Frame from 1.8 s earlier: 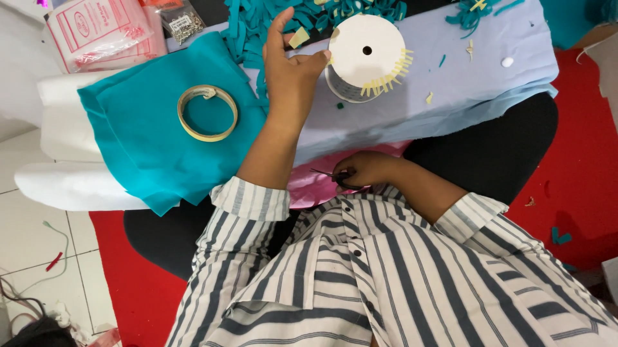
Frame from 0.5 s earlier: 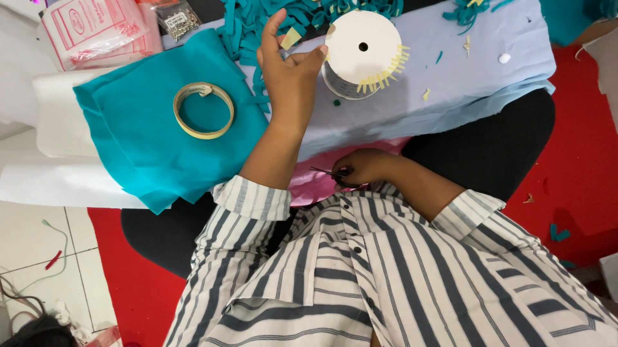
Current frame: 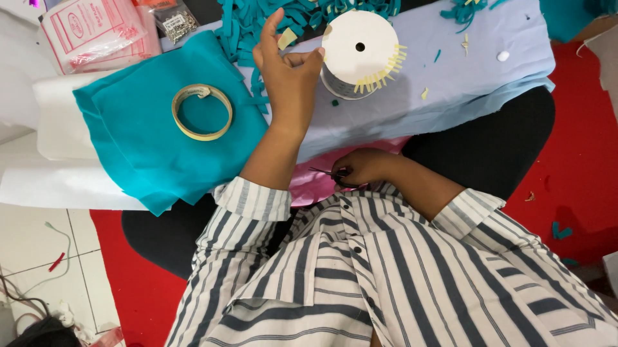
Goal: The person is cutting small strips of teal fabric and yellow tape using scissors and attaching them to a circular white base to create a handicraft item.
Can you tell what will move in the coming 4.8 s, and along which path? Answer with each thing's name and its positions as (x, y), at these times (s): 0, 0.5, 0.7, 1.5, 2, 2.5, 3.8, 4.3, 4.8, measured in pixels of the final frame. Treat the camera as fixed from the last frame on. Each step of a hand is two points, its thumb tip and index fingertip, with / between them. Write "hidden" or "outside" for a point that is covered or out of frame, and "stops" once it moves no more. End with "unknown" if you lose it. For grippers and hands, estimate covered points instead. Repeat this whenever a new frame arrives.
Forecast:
black-handled scissors: (335, 173) (339, 173) (338, 174) (347, 124) (347, 127) (351, 127) (354, 124) (347, 134) (345, 152)
wide piece of yellow tape: (287, 39) (284, 31) (276, 27) (328, 84) (333, 89) (338, 92) (317, 83) stops
thin yellow tape strip: hidden hidden hidden hidden hidden hidden hidden (327, 108) (322, 136)
left hand: (316, 56)/(277, 13) (311, 42)/(275, 6) (282, 36)/(252, 1) (323, 87)/(303, 61) (329, 94)/(313, 69) (335, 96)/(315, 67) (324, 93)/(299, 60) (319, 113)/(306, 47) (313, 133)/(304, 68)
right hand: (339, 187)/(337, 180) (344, 185)/(340, 179) (350, 180)/(338, 176) (336, 145)/(342, 119) (338, 143)/(341, 122) (340, 139)/(343, 120) (347, 145)/(348, 116) (344, 158)/(341, 127) (348, 171)/(337, 144)

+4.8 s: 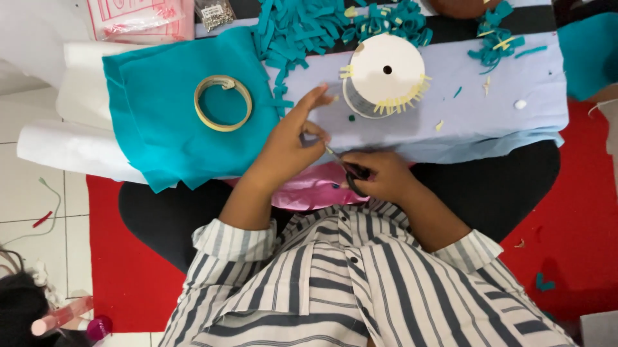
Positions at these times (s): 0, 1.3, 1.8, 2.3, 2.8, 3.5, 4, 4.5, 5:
black-handled scissors: (348, 169) (337, 177) (348, 168) (345, 168) (335, 187) (331, 188) (348, 170) (358, 158) (360, 157)
wide piece of yellow tape: (333, 98) (303, 87) (329, 114) (319, 109) (310, 32) (305, 39) (299, 95) (344, 120) (349, 123)
thin yellow tape strip: (329, 149) (315, 160) (331, 153) (329, 149) (339, 62) (337, 59) (337, 68) stops
left hand: (323, 146)/(325, 86) (314, 112)/(294, 70) (319, 151)/(330, 98) (321, 148)/(327, 92) (334, 62)/(305, 14) (331, 65)/(308, 11) (295, 102)/(275, 72) (340, 124)/(319, 86) (345, 129)/(327, 91)
right hand: (347, 186)/(341, 160) (344, 192)/(334, 167) (345, 187)/(344, 159) (344, 190)/(342, 159) (349, 203)/(333, 183) (340, 206)/(329, 184) (339, 191)/(337, 159) (347, 176)/(351, 150) (350, 172)/(353, 149)

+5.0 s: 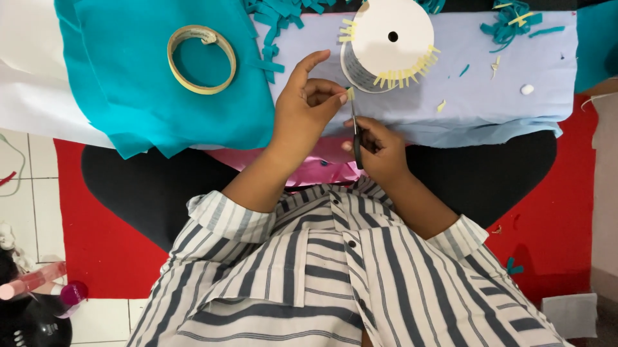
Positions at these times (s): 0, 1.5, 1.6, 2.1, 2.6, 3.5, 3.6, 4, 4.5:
black-handled scissors: (356, 133) (349, 137) (348, 138) (337, 142) (337, 156) (362, 100) stops
wide piece of yellow tape: (349, 93) (339, 81) (338, 82) (305, 43) (306, 49) (311, 52) stops
thin yellow tape strip: hidden hidden hidden (340, 57) (336, 42) (340, 48) stops
left hand: (344, 101)/(327, 53) (340, 106)/(322, 48) (335, 106)/(322, 49) (327, 80)/(271, 34) (320, 64)/(272, 39) (330, 93)/(280, 42) (331, 93)/(281, 42) (334, 92)/(283, 41) (333, 94)/(286, 44)
right hand: (344, 148)/(349, 124) (338, 153)/(347, 127) (337, 155)/(346, 127) (333, 161)/(335, 132) (336, 169)/(329, 144) (352, 120)/(362, 69) (351, 119)/(361, 69) stops

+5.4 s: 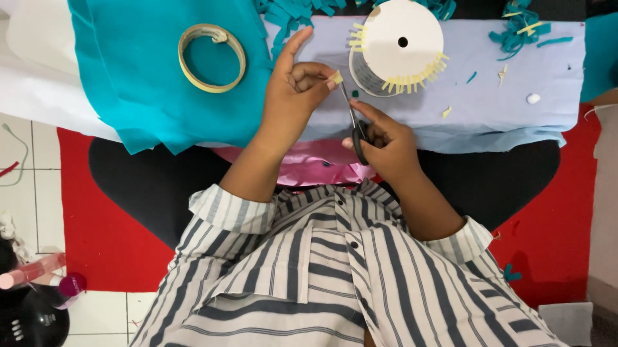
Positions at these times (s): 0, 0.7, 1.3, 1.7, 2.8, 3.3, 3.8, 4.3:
wide piece of yellow tape: (336, 78) (343, 86) (345, 86) (342, 85) (346, 90) (347, 89) (340, 84) hidden
left hand: (332, 88)/(307, 31) (336, 90)/(313, 31) (338, 90)/(318, 31) (335, 88)/(315, 31) (342, 90)/(325, 32) (342, 90)/(326, 33) (339, 75)/(348, 66) (344, 84)/(349, 79)
right hand: (345, 147)/(353, 103) (348, 142)/(355, 102) (348, 141)/(356, 101) (345, 143)/(358, 99) (345, 142)/(358, 96) (348, 140)/(360, 97) (348, 139)/(359, 97) (359, 139)/(362, 103)

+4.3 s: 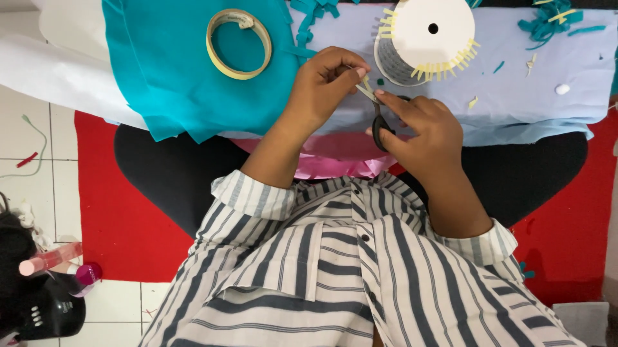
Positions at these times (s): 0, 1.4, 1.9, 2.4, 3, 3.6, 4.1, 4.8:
black-handled scissors: (379, 108) (386, 130) (392, 119) (391, 127) (392, 133) (522, 47) (437, 34) (517, 15)
wide piece of yellow tape: hidden (369, 85) (372, 77) (370, 94) (368, 99) (373, 0) (375, 21) hidden
thin yellow tape strip: (366, 82) (382, 50) (383, 52) (390, 68) (391, 63) outside outside (369, 40)
thin yellow tape strip: hidden (365, 109) (372, 107) (368, 116) (364, 118) (381, 28) (392, 51) (469, 37)
left hand: (362, 74)/(366, 70) (364, 105)/(381, 45) (359, 101)/(381, 47) (356, 114)/(390, 65) (356, 113)/(392, 59) (378, 38)/outside (387, 50)/outside (367, 72)/(365, 32)
right hand: (375, 132)/(379, 94) (386, 154)/(380, 119) (399, 142)/(388, 109) (401, 150)/(387, 117) (409, 160)/(393, 122) (452, 86)/(536, 16) (397, 57)/outside (486, 33)/outside

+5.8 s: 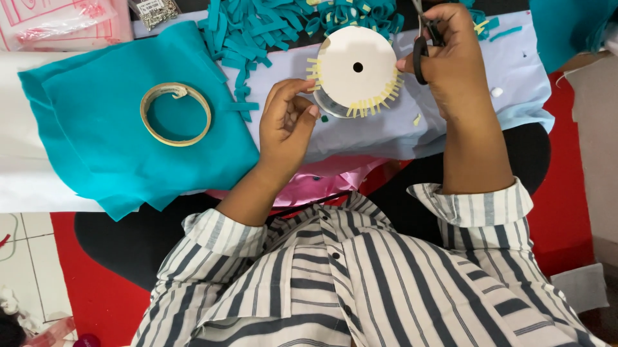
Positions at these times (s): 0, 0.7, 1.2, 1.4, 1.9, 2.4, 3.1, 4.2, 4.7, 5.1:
black-handled scissors: (423, 37) (379, 87) (401, 77) (442, 36) (433, 38) (435, 42) (377, 95) (349, 124) stops
wide piece of yellow tape: hidden (350, 135) (351, 144) (346, 144) (338, 136) (336, 134) (326, 101) (314, 101) (301, 94) hidden
thin yellow tape strip: (314, 88) (359, 71) (392, 58) (406, 52) (410, 65) (405, 64) stops
thin yellow tape strip: hidden hidden hidden hidden hidden hidden hidden (325, 106) (326, 104) (331, 121)
left hand: (316, 112)/(314, 84) (333, 135)/(334, 78) (338, 141)/(348, 83) (336, 139)/(347, 94) (330, 132)/(339, 95) (328, 131)/(337, 98) (319, 117)/(293, 62) (310, 111)/(266, 52) (300, 106)/(283, 69) (310, 123)/(307, 107)
right hand: (402, 62)/(429, 16) (353, 108)/(386, 68) (375, 98)/(415, 52) (412, 51)/(459, 5) (416, 58)/(433, 17) (410, 59)/(439, 15) (345, 123)/(380, 74) (339, 147)/(355, 111) (342, 143)/(352, 109) (359, 136)/(348, 105)

